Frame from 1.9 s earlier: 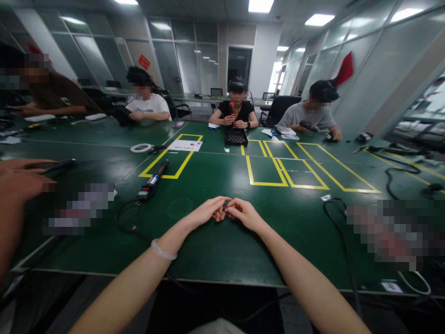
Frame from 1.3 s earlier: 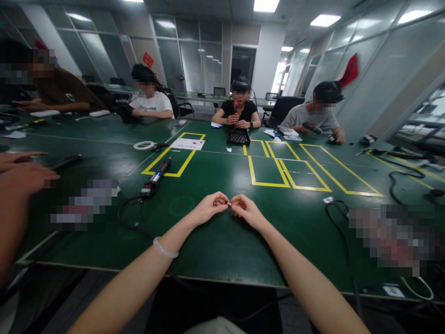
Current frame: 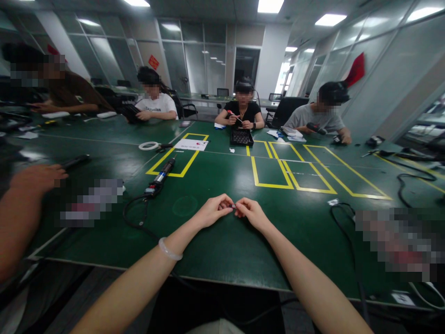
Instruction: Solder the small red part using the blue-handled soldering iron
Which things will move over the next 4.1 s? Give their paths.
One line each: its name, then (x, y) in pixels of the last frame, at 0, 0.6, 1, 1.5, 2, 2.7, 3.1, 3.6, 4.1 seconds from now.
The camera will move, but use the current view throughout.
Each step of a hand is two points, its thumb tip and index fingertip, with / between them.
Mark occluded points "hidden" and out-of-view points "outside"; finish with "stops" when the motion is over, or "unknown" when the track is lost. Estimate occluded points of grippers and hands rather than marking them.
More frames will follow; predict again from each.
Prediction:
blue and black corded soldering tool: (160, 178) (160, 178) (160, 178) (160, 178) (160, 178) (160, 178) (176, 180) (232, 192) (244, 193)
left hand: (232, 210)/(233, 207) (231, 209)/(233, 204) (233, 207)/(234, 207) (233, 209)/(234, 207) (232, 208)/(233, 204) (183, 185)/(178, 172) (170, 194)/(168, 177) (223, 213)/(224, 191) (230, 215)/(232, 193)

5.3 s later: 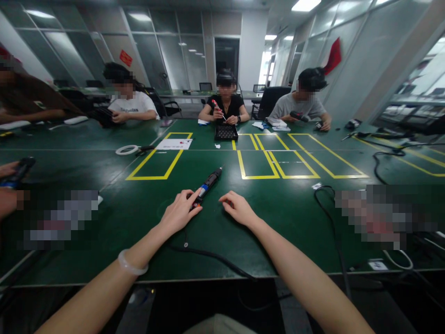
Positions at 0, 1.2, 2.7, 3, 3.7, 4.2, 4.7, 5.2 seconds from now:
blue and black corded soldering tool: (204, 188) (154, 178) (149, 183) (149, 183) (156, 183) (196, 187) (215, 191) (217, 190)
left hand: (200, 207)/(201, 190) (148, 189)/(145, 189) (215, 206)/(216, 204) (209, 202)/(210, 198) (155, 199)/(153, 184) (197, 207)/(195, 189) (214, 213)/(215, 193) (218, 208)/(216, 191)

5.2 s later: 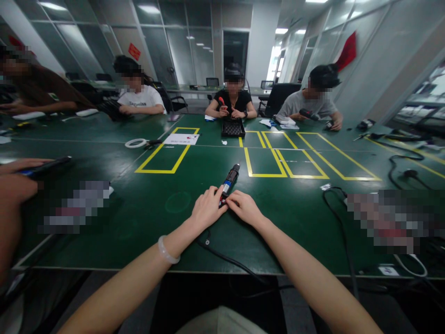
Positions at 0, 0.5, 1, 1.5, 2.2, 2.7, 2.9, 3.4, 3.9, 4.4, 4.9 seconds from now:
blue and black corded soldering tool: (227, 186) (216, 182) (170, 174) (161, 171) (164, 169) (161, 173) (161, 173) (161, 173) (161, 173) (162, 173) (197, 180)
left hand: (226, 204)/(224, 187) (212, 201)/(211, 184) (168, 188)/(165, 175) (159, 186)/(154, 181) (170, 177)/(167, 177) (226, 195)/(229, 189) (225, 195)/(228, 189) (226, 201)/(226, 199) (212, 189)/(213, 185) (163, 186)/(158, 173) (198, 198)/(195, 181)
right hand: (228, 201)/(226, 205) (233, 199)/(229, 194) (231, 200)/(227, 196) (231, 201)/(226, 196) (231, 202)/(226, 199) (226, 205)/(224, 197) (225, 204)/(226, 203) (229, 198)/(229, 197) (229, 201)/(228, 196) (228, 201)/(229, 200) (227, 205)/(228, 203)

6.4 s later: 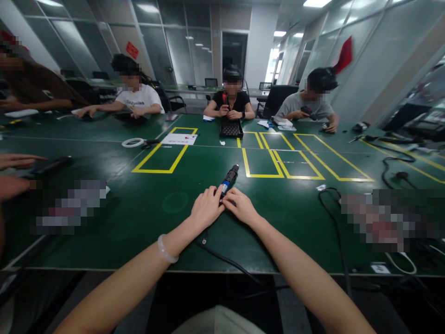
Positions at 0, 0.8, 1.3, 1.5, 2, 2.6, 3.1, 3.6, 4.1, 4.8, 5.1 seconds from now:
blue and black corded soldering tool: (226, 185) (173, 176) (149, 171) (150, 170) (149, 170) (148, 173) (148, 173) (148, 173) (148, 173) (153, 174) (173, 178)
left hand: (224, 202)/(223, 187) (171, 191)/(167, 178) (149, 183)/(142, 174) (150, 185)/(143, 182) (146, 181)/(138, 182) (223, 195)/(225, 188) (222, 197)/(225, 190) (222, 203)/(223, 201) (214, 199)/(217, 192) (158, 187)/(151, 175) (176, 194)/(172, 178)

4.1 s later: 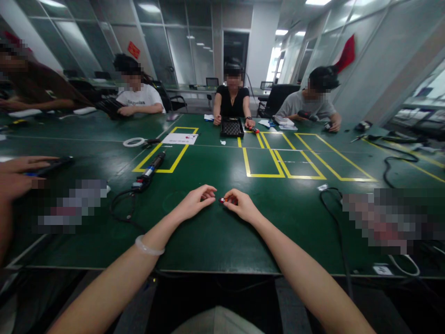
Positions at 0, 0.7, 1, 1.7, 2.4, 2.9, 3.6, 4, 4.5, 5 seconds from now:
blue and black corded soldering tool: (149, 173) (153, 173) (173, 177) (219, 186) (220, 184) (215, 185) (163, 173) (139, 172) stops
left hand: (214, 198)/(217, 192) (158, 186)/(151, 174) (176, 193)/(172, 178) (219, 209)/(220, 189) (222, 205)/(220, 193) (216, 205)/(217, 187) (162, 190)/(162, 176) (141, 184)/(139, 176) (143, 179)/(138, 178) (216, 194)/(220, 188)

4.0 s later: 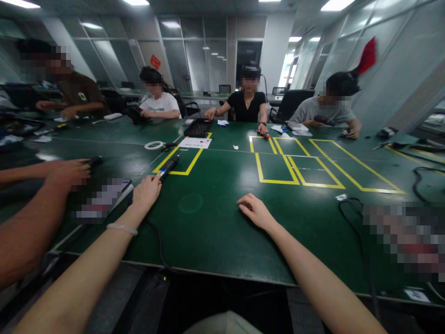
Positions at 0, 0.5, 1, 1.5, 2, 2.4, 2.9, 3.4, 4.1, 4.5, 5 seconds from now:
blue and black corded soldering tool: (162, 173) (164, 173) (166, 174) (166, 174) (166, 174) (166, 174) (171, 173) (210, 182) (240, 190) stops
left hand: (162, 184)/(160, 177) (165, 179)/(160, 178) (233, 198)/(236, 191) (237, 207)/(237, 198) (235, 207)/(235, 205) (208, 190)/(207, 183) (173, 186)/(167, 176) (211, 199)/(208, 184) (233, 211)/(236, 192) (235, 211)/(237, 191) (235, 208)/(236, 192)

